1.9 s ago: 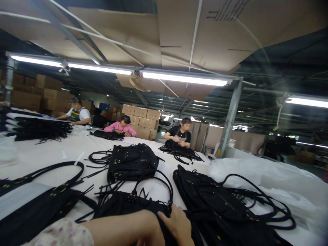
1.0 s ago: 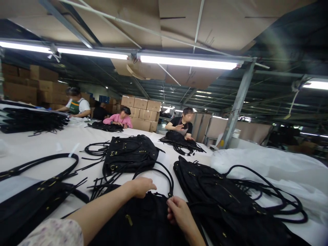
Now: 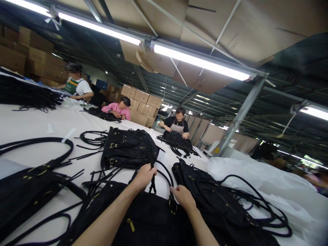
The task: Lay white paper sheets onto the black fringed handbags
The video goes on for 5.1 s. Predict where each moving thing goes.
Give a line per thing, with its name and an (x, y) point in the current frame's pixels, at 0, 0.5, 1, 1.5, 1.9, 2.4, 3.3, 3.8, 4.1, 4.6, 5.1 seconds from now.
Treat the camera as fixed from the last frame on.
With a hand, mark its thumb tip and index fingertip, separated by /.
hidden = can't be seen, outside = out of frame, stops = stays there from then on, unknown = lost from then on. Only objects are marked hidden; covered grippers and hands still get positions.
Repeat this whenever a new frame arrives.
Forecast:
black fringed handbag: (141, 222) (144, 218) (146, 221) (142, 221) (142, 218) (140, 236) (145, 239) (155, 230) (160, 225) (154, 222) (138, 213)
left hand: (158, 167)/(155, 175) (164, 174)/(163, 183) (166, 197)/(170, 187) (151, 217)/(154, 208) (155, 187)/(157, 172) (167, 192)/(171, 186) (161, 164)/(164, 158) unknown
right hand: (169, 191)/(174, 193) (185, 179)/(180, 174) (172, 173)/(173, 176) (168, 180)/(170, 173) (169, 182)/(170, 181) outside/(152, 237) (180, 161)/(178, 161) outside outside outside unknown

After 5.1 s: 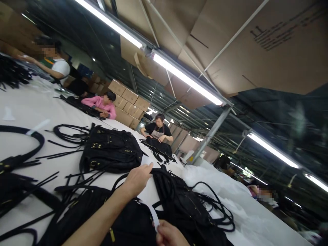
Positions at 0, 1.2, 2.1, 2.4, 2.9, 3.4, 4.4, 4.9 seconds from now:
black fringed handbag: (123, 222) (109, 220) (108, 216) (109, 216) (109, 217) (110, 216) (129, 227) (125, 231)
small white tie strip: hidden (181, 197) (173, 187) (172, 187) (172, 185) (170, 182) (149, 170) (141, 166)
left hand: (149, 174)/(153, 165) (167, 197)/(173, 190) (170, 188)/(167, 195) (168, 188)/(175, 190) (168, 182)/(171, 187) (164, 181)/(167, 186) (147, 176)/(160, 169) (134, 189)/(133, 191)

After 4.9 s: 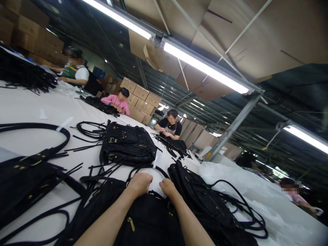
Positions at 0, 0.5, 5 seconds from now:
black fringed handbag: (143, 220) (141, 222) outside
long white paper sheet: (156, 183) (159, 178) outside
left hand: (150, 182)/(149, 184) (140, 168)/(144, 167) unknown
right hand: (159, 183)/(158, 184) (166, 164)/(165, 168) unknown

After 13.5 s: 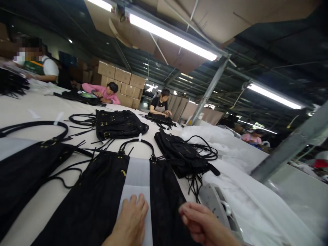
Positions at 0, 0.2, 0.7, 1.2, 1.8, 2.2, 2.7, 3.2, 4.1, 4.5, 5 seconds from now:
black fringed handbag: (126, 205) (127, 200) (128, 198) (128, 198) (127, 194) (133, 191) (134, 194) (125, 205) (130, 195) stops
long white paper sheet: (136, 195) (138, 188) (138, 186) (138, 187) (138, 188) (139, 186) (141, 189) stops
piece of clear tape: (180, 210) (147, 189) (146, 185) (148, 184) (147, 184) (147, 184) (147, 184) hidden hidden hidden hidden
piece of clear tape: hidden hidden hidden hidden hidden hidden outside (169, 216) (131, 184) (129, 188) (128, 185)
left hand: (142, 224)/(149, 203) (147, 223)/(148, 203) (151, 221)/(150, 206) (151, 220)/(150, 206) (138, 216)/(146, 203) (139, 214)/(146, 203) (141, 213)/(146, 202) (144, 231)/(142, 208) (141, 216)/(143, 211) (142, 214)/(142, 209) (141, 217)/(142, 210)
right hand: (174, 203)/(172, 206) (146, 186)/(148, 189) (147, 182)/(147, 186) (146, 185)/(150, 176) (213, 183)/(214, 189) (246, 221)/(251, 238) outside (161, 205)/(159, 212) (132, 179)/(133, 180) (129, 187)/(134, 177) (129, 177)/(131, 181)

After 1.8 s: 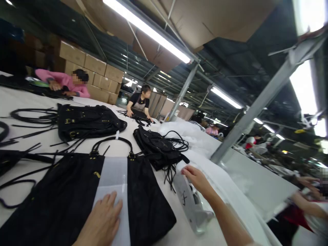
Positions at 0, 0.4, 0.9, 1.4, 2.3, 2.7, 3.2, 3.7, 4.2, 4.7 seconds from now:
black fringed handbag: (100, 198) (107, 194) (108, 197) (97, 211) (104, 199) (104, 199) (105, 198) stops
piece of clear tape: hidden hidden (221, 222) (143, 209) (104, 187) (102, 191) (101, 189) stops
left hand: (113, 218)/(122, 203) (114, 216)/(122, 203) (116, 214)/(122, 201) (119, 231)/(117, 209) (117, 217)/(120, 211) (117, 215)/(118, 209) (117, 218)/(118, 211) (117, 217)/(118, 211) (117, 216)/(117, 211) (118, 213)/(117, 210)
right hand: (182, 171)/(183, 176) (204, 195)/(207, 207) (220, 220)/(224, 227) (135, 200)/(134, 208) (105, 181)/(107, 182) (102, 190)/(108, 179) (103, 179)/(105, 184) (103, 179)/(101, 182) (106, 179)/(98, 180) (106, 176)/(100, 179)

